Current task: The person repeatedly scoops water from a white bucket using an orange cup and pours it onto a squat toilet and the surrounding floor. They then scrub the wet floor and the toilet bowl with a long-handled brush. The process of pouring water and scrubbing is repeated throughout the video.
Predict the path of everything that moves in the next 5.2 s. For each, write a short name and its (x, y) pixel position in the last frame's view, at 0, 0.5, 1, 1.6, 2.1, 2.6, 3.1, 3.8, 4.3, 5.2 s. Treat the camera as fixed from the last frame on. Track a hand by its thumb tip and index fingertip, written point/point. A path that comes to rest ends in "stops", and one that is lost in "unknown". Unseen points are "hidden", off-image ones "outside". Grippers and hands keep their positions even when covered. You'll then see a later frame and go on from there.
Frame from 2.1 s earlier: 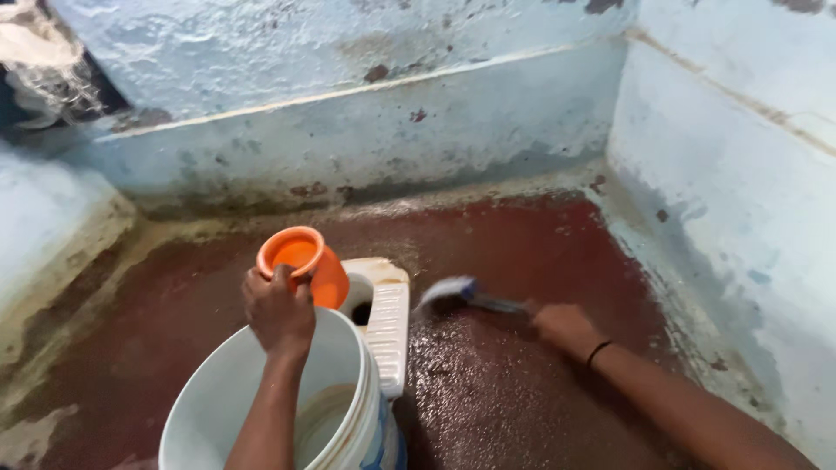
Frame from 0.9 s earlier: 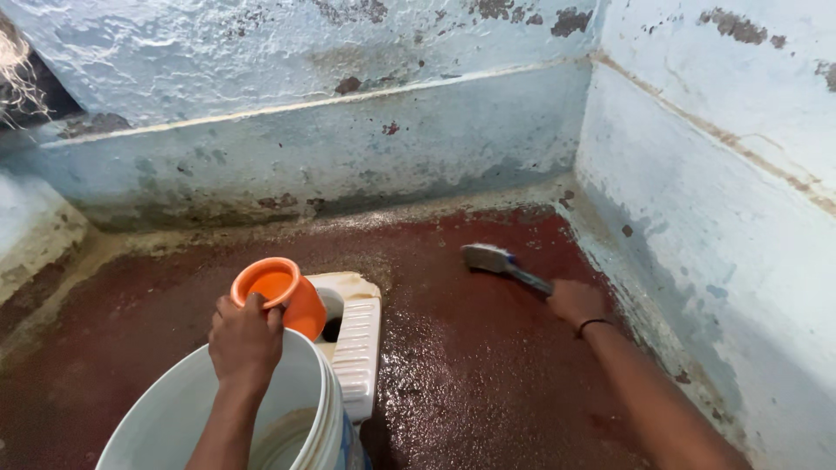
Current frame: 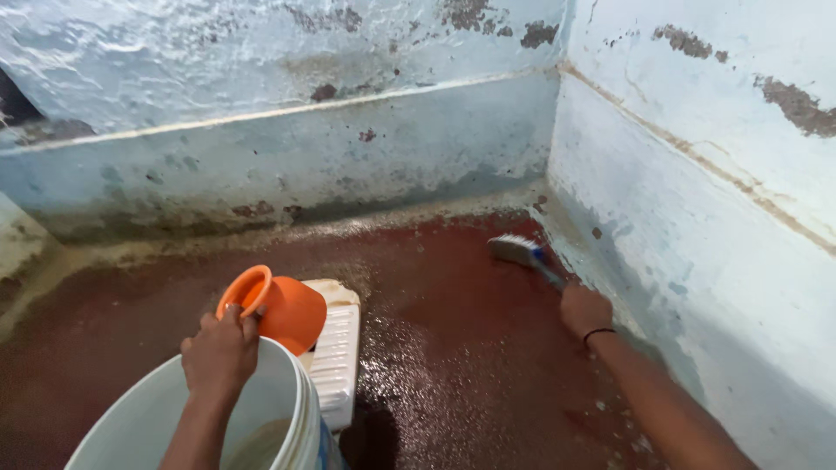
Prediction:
orange plastic cup: (276, 308) (300, 300) (302, 312) (303, 315) (299, 312) (291, 311) (294, 308) (285, 296) (278, 300) (280, 302)
long-handled scrub brush: (533, 258) (521, 270) (490, 273) (514, 274) (417, 375) (406, 342) (491, 273) (474, 275) (374, 391) (414, 358)
left hand: (247, 319)/(235, 318) (277, 306)/(267, 306) (275, 302)/(264, 305) (282, 307)/(270, 312) (281, 307)/(268, 310) (280, 305)/(264, 307) (281, 304)/(267, 305) (273, 298)/(260, 293) (268, 309)/(258, 300) (272, 310)/(259, 299)
right hand: (566, 300)/(569, 306) (544, 315)/(547, 316) (524, 317)/(529, 305) (543, 314)/(548, 316) (482, 380)/(509, 395) (462, 371)/(470, 375) (537, 304)/(542, 308) (508, 306)/(525, 309) (451, 404)/(456, 395) (488, 354)/(495, 355)

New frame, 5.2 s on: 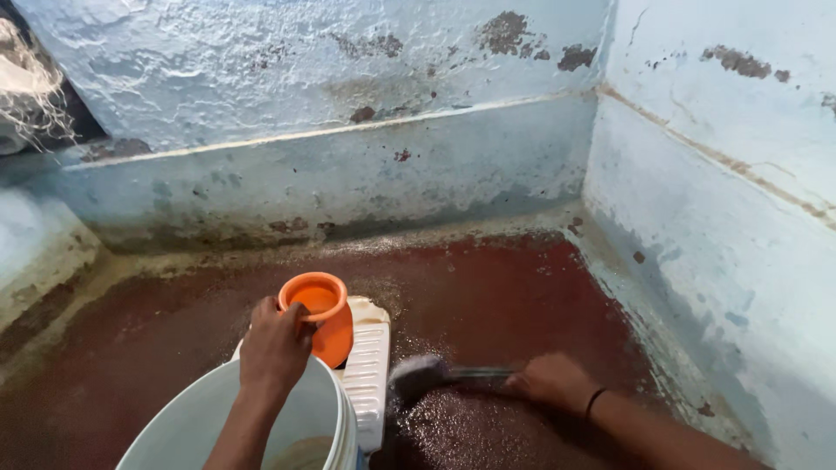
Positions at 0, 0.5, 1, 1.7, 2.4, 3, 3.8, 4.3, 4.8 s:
orange plastic cup: (320, 316) (316, 305) (304, 314) (314, 312) (322, 333) (328, 336) hidden hidden (310, 335)
long-handled scrub brush: (447, 375) (460, 341) (588, 271) (623, 258) (509, 259) (452, 304) (495, 236) (400, 278) (387, 256)
left hand: (313, 324)/(300, 313) (308, 318)/(296, 307) (297, 324)/(285, 316) (300, 316)/(287, 313) (304, 329)/(291, 333) (307, 341)/(291, 334) unknown
right hand: (523, 372)/(529, 374) (518, 379)/(521, 382) (615, 319)/(619, 328) (645, 299)/(656, 310) (554, 277)/(558, 284) (500, 301)/(505, 302) (519, 261)/(528, 263) (448, 292)/(452, 297) (422, 278)/(419, 283)

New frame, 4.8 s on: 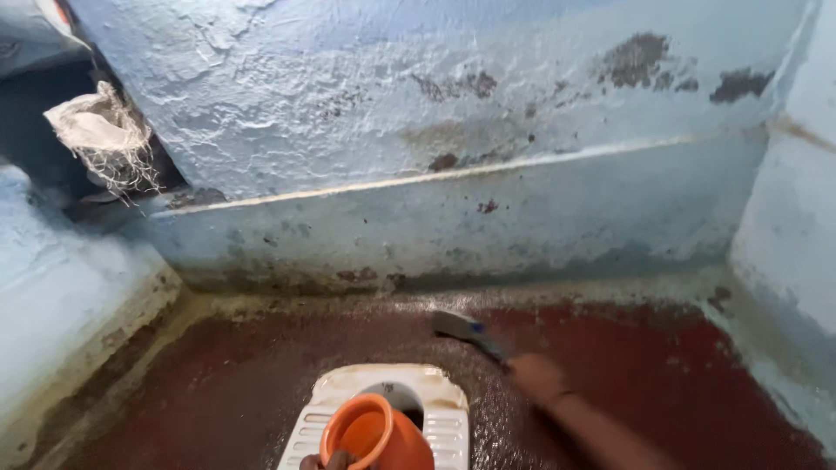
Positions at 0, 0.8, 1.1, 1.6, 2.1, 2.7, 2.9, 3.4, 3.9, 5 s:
orange plastic cup: (376, 437) (384, 437) (384, 452) (379, 451) (394, 455) (389, 465) (383, 461) (381, 461) (382, 453) (383, 451)
long-handled scrub brush: (474, 336) (542, 345) (471, 380) (448, 361) (504, 343) (613, 327) (464, 378) (657, 318) (555, 360) (476, 345)
left hand: (357, 469)/(349, 452) outside/(354, 458) outside/(353, 459) outside/(352, 460) outside/(362, 458) outside/(358, 465) outside/(355, 459) outside/(351, 460) outside/(350, 452) outside/(356, 459)
right hand: (517, 372)/(512, 375) (606, 403)/(601, 402) (521, 413)/(525, 412) (493, 394)/(503, 401) (542, 388)/(534, 392) (643, 375)/(651, 385) (521, 406)/(524, 412) (679, 363)/(692, 372) (604, 379)/(610, 388) (520, 397)/(525, 400)

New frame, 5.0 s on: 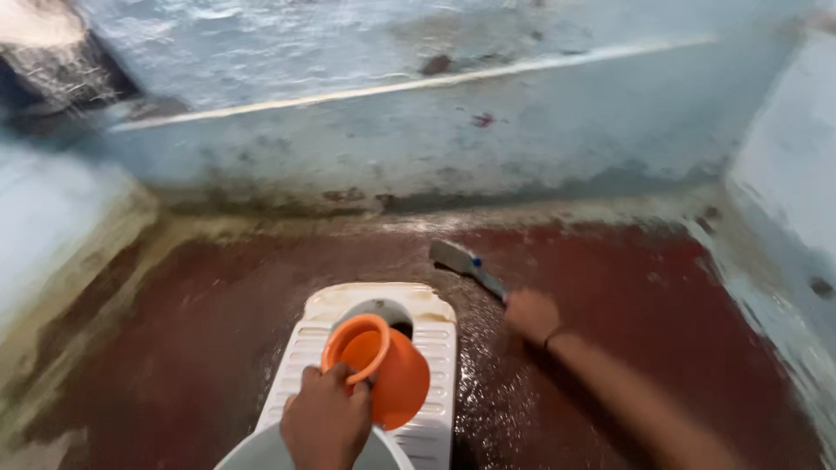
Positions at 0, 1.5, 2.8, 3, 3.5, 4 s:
orange plastic cup: (378, 368) (392, 373) (386, 365) (384, 366) (393, 369) (381, 388)
long-handled scrub brush: (472, 268) (429, 289) (460, 262) (443, 279) (469, 242) (537, 255)
left hand: (364, 389)/(351, 376) (379, 396)/(369, 383) (370, 384)/(363, 374) (368, 382)/(360, 371) (376, 385)/(367, 376) (366, 404)/(354, 390)
right hand: (514, 317)/(518, 319) (478, 311)/(485, 317) (505, 288)/(517, 295) (483, 311)/(493, 318) (497, 255)/(516, 263) (580, 277)/(584, 282)

